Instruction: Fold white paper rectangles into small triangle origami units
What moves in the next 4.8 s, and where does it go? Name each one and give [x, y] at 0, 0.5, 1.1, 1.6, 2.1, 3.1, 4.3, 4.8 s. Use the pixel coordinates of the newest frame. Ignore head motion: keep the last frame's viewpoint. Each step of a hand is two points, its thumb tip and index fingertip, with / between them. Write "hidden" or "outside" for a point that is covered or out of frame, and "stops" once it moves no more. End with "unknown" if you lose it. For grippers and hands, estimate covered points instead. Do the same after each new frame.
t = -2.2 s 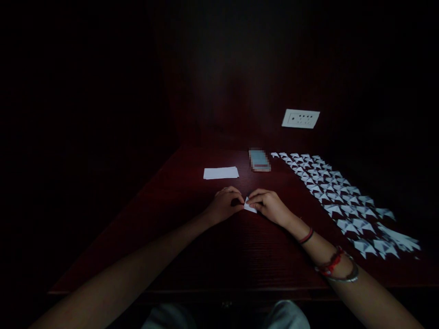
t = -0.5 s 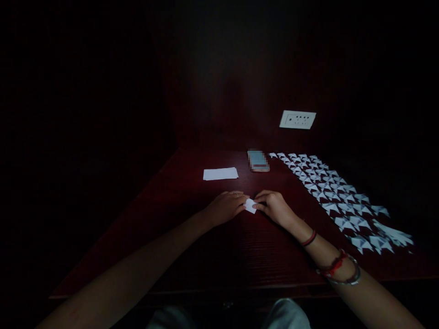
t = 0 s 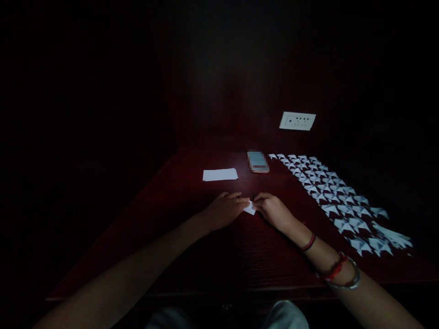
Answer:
left hand: [243, 210]/[252, 206] [242, 212]/[252, 205] [243, 211]/[250, 206] [243, 211]/[251, 206] [247, 208]/[250, 205] [211, 174]/[212, 174] [245, 211]/[245, 210] [243, 206]/[241, 202]
right hand: [254, 207]/[252, 208] [254, 208]/[247, 204] [256, 210]/[254, 209] [256, 210]/[253, 209] [256, 208]/[256, 209] [230, 176]/[224, 173] [253, 208]/[248, 209] [254, 203]/[248, 196]

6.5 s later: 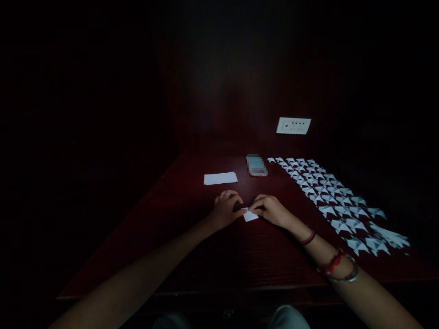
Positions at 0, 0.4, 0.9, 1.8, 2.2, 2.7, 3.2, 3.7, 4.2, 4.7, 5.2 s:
folded white paper piece: [250, 215] [249, 212] [246, 203] [247, 208] [241, 203] [245, 207] [248, 208] [250, 207] [247, 209] [247, 208] [251, 205]
left hand: [245, 211]/[242, 205] [244, 207]/[243, 206] [245, 199]/[247, 201] [243, 198]/[246, 199] [237, 191]/[239, 195] [239, 198]/[239, 196] [244, 215]/[246, 215] [243, 214]/[245, 215] [243, 213]/[241, 210] [242, 213]/[239, 209] [245, 213]/[246, 207]
right hand: [254, 211]/[249, 211] [254, 206]/[253, 206] [253, 198]/[250, 199] [252, 202]/[251, 205] [253, 203]/[252, 206] [253, 206]/[249, 198] [253, 206]/[250, 204] [257, 204]/[250, 199] [258, 212]/[254, 211] [257, 205]/[255, 208] [259, 198]/[257, 194]

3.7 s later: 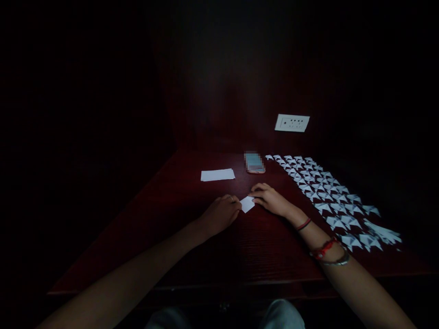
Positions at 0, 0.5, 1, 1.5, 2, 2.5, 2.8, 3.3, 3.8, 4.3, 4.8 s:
left hand: [239, 211]/[241, 212] [240, 209]/[238, 207] [238, 209]/[236, 206] [241, 209]/[243, 204] [243, 209]/[244, 192] [244, 208]/[245, 190] [242, 205]/[243, 188] [240, 205]/[243, 186] [242, 204]/[245, 197] [240, 203]/[243, 201] [240, 204]/[242, 195]
right hand: [254, 201]/[247, 196] [254, 209]/[250, 207] [254, 201]/[252, 205] [256, 195]/[254, 191] [251, 200]/[250, 189] [249, 205]/[245, 198] [249, 204]/[244, 191] [247, 203]/[245, 191] [249, 203]/[244, 200] stops

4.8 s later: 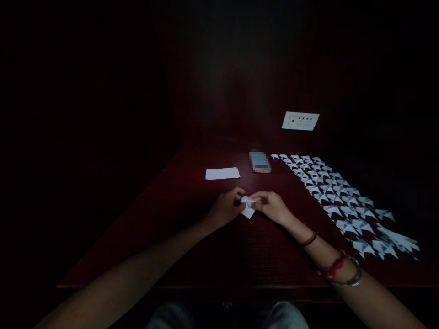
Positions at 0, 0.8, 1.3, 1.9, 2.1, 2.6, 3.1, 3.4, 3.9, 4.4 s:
folded white paper piece: [248, 207] [248, 208] [247, 210] [245, 209] [245, 209] [245, 209] [245, 210] [244, 213] [244, 203] [246, 196]
left hand: [245, 204]/[247, 194] [241, 204]/[252, 189] [251, 200]/[249, 183] [241, 201]/[243, 179] [244, 202]/[245, 180] [242, 203]/[246, 189] [238, 204]/[245, 201] [240, 209]/[243, 208] [241, 202]/[248, 192] [244, 197]/[243, 194]

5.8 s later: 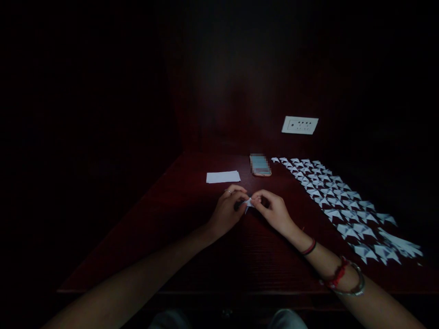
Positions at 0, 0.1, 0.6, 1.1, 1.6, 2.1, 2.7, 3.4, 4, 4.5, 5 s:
left hand: [245, 203]/[251, 201] [245, 203]/[251, 201] [247, 203]/[249, 204] [246, 201]/[248, 202] [246, 207]/[247, 209] [246, 209]/[247, 209] [247, 206]/[248, 206] [239, 209]/[246, 204] [236, 218]/[249, 205] [238, 215]/[251, 210] [237, 212]/[246, 210]
right hand: [254, 201]/[251, 199] [254, 201]/[251, 196] [255, 201]/[252, 204] [253, 203]/[252, 204] [251, 207]/[252, 210] [254, 202]/[252, 205] [252, 205]/[250, 205] [248, 216]/[244, 206] [253, 208]/[249, 203] [254, 208]/[248, 204] [261, 206]/[259, 208]

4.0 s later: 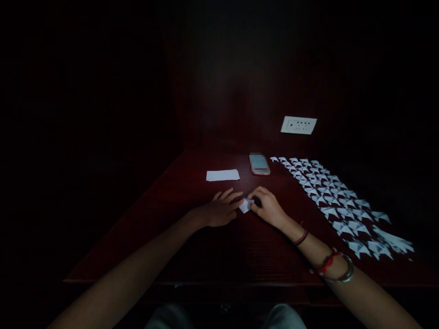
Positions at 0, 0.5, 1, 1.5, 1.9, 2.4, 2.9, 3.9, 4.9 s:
left hand: [235, 214]/[248, 202] [237, 212]/[249, 207] [236, 209]/[244, 207] [242, 210]/[243, 197] [242, 210]/[240, 202] [243, 209]/[242, 206] [245, 209]/[243, 208] [240, 204]/[246, 198] [239, 207]/[245, 202]
right hand: [252, 205]/[248, 200] [253, 206]/[246, 201] [259, 203]/[258, 205] [257, 206]/[253, 196] [256, 203]/[254, 192] [254, 205]/[250, 193] [253, 202]/[251, 198] [254, 206]/[249, 201] [251, 205]/[245, 206]

